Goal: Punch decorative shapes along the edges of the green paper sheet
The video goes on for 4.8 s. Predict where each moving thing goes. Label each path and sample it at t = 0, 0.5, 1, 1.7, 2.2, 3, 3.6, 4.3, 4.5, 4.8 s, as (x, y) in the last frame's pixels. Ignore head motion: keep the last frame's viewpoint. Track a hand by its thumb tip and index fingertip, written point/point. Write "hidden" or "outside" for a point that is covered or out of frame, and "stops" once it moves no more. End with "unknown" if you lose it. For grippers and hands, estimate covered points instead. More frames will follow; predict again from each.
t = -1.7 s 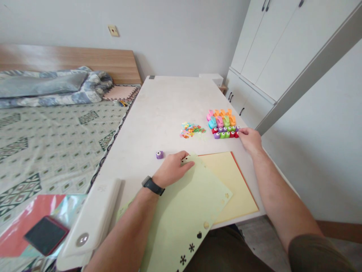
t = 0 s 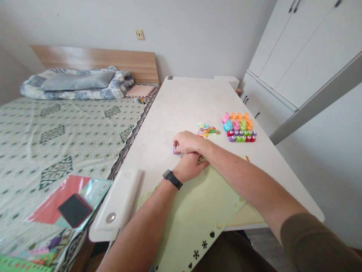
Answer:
light green paper sheet: (195, 208) (194, 207) (195, 205) (197, 204) (197, 203) (196, 200) stops
small purple craft punch: (176, 150) (219, 147) (225, 155) (225, 154) (227, 155) (226, 159) stops
left hand: (208, 163)/(208, 156) (208, 162)/(206, 161) (209, 161)/(205, 161) (209, 159)/(204, 161) (208, 158)/(204, 160) (206, 155)/(202, 158) stops
right hand: (175, 153)/(176, 149) (217, 149)/(220, 144) (224, 160)/(224, 151) (224, 162)/(224, 152) (226, 159)/(226, 153) (226, 164)/(224, 156) (223, 166)/(223, 157) stops

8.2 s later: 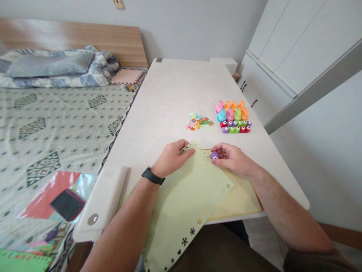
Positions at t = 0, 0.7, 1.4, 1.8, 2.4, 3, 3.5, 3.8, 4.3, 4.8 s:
small purple craft punch: (215, 156) (215, 157) (211, 159) (211, 158) (212, 159) (212, 159) (212, 159) (212, 159) (213, 158) (222, 144)
right hand: (212, 162)/(213, 153) (212, 164)/(212, 154) (210, 166)/(209, 156) (210, 166)/(208, 155) (210, 167)/(210, 158) (209, 167)/(209, 159) (209, 167)/(209, 159) (209, 166)/(209, 160) (209, 166)/(209, 159) (222, 143)/(220, 144)

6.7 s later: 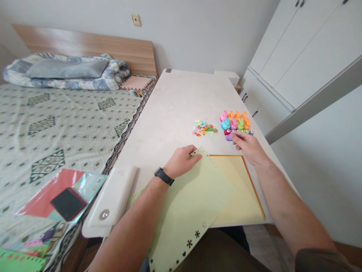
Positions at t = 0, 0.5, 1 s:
small purple craft punch: (229, 137) (256, 140) (255, 139)
right hand: (232, 136)/(230, 134) (256, 142)/(256, 137) (254, 141)/(257, 135)

